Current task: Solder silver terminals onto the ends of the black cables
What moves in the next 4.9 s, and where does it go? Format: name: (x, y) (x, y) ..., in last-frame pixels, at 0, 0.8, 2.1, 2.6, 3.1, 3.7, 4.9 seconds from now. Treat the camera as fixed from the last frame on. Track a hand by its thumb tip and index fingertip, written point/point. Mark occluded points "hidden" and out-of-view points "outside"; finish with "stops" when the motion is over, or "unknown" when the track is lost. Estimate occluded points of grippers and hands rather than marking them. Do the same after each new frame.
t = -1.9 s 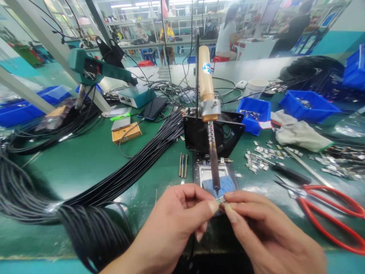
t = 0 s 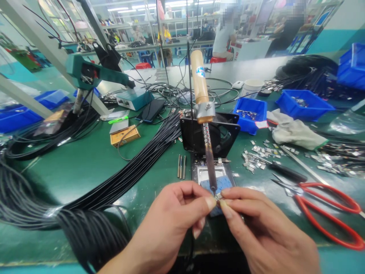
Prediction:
black cable with silver terminal: (218, 197) (219, 197) (224, 222) outside outside (129, 168) hidden
thin silver solder wire: (220, 201) (221, 201) (228, 227) (249, 272) outside (254, 210) hidden
left hand: (219, 197)/(214, 210) (219, 198)/(216, 211) (224, 221)/(219, 234) outside outside (136, 172)/(139, 162) unknown
right hand: (228, 209)/(224, 210) (229, 210)/(225, 212) (239, 238)/(239, 243) unknown

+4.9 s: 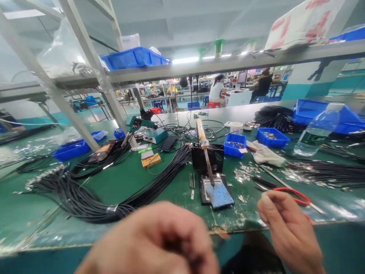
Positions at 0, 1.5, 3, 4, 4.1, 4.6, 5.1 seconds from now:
black cable with silver terminal: hidden (238, 257) (230, 248) (230, 244) (230, 246) (231, 248) (232, 252)
thin silver solder wire: hidden (245, 233) (239, 233) stops
right hand: (261, 200)/(259, 197) (253, 262)/(239, 256) (231, 253)/(225, 249) (234, 242)/(231, 251) (232, 240)/(230, 252) (232, 240)/(231, 257) (242, 256)/(236, 246)

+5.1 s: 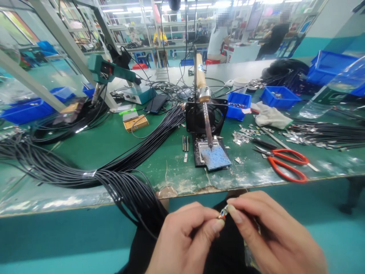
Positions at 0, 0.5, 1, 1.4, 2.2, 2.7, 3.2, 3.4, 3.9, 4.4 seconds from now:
black cable with silver terminal: (223, 213) (223, 221) (220, 224) (226, 231) (224, 226) (225, 226) (225, 228) (224, 224) (224, 221) (224, 219)
thin silver solder wire: (235, 194) (240, 195) (234, 194) (233, 197) (235, 195) (233, 200) (231, 203) (247, 192) (230, 196) (233, 194)
left hand: (222, 220)/(228, 231) (214, 221)/(222, 239) (211, 221)/(220, 241) (214, 224)/(222, 246) (214, 223)/(220, 248) (219, 229)/(229, 238) (217, 229)/(227, 240) (216, 228)/(226, 237) (223, 223)/(226, 239) (227, 219)/(228, 232)
right hand: (234, 216)/(229, 208) (238, 222)/(231, 225) (224, 228)/(223, 223) (242, 224)/(226, 224) (254, 229)/(229, 219) (249, 230)/(230, 229) (253, 226)/(234, 236) (247, 216)/(235, 221) (227, 217)/(228, 235) (229, 217)/(228, 233)

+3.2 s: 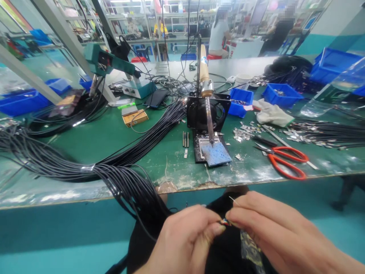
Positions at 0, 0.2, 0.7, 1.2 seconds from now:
black cable with silver terminal: (224, 222) (223, 219) (224, 216) (223, 214)
thin silver solder wire: (232, 199) (247, 188) (230, 191) (233, 190)
left hand: (217, 223)/(226, 234) (215, 223)/(225, 232) (222, 218)/(225, 233) (227, 214)/(228, 227)
right hand: (253, 221)/(234, 230) (247, 211)/(235, 215) (227, 212)/(227, 230) (229, 212)/(228, 227)

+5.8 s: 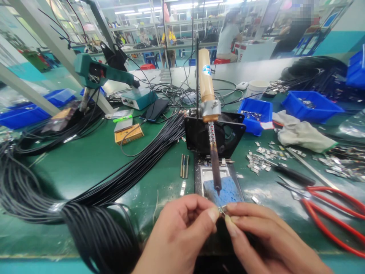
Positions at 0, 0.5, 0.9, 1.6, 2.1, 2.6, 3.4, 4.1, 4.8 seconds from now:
black cable with silver terminal: (222, 209) (222, 204) (221, 200) (221, 198) stops
thin silver solder wire: hidden (224, 208) (223, 204) (223, 202) stops
left hand: (224, 207)/(223, 226) (220, 200)/(220, 219) (221, 198)/(221, 212) (221, 197)/(221, 212) stops

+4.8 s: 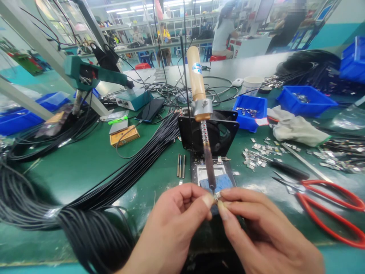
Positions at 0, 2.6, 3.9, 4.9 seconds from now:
black cable with silver terminal: (217, 196) outside hidden hidden
left hand: (214, 194)/(215, 212) outside unknown

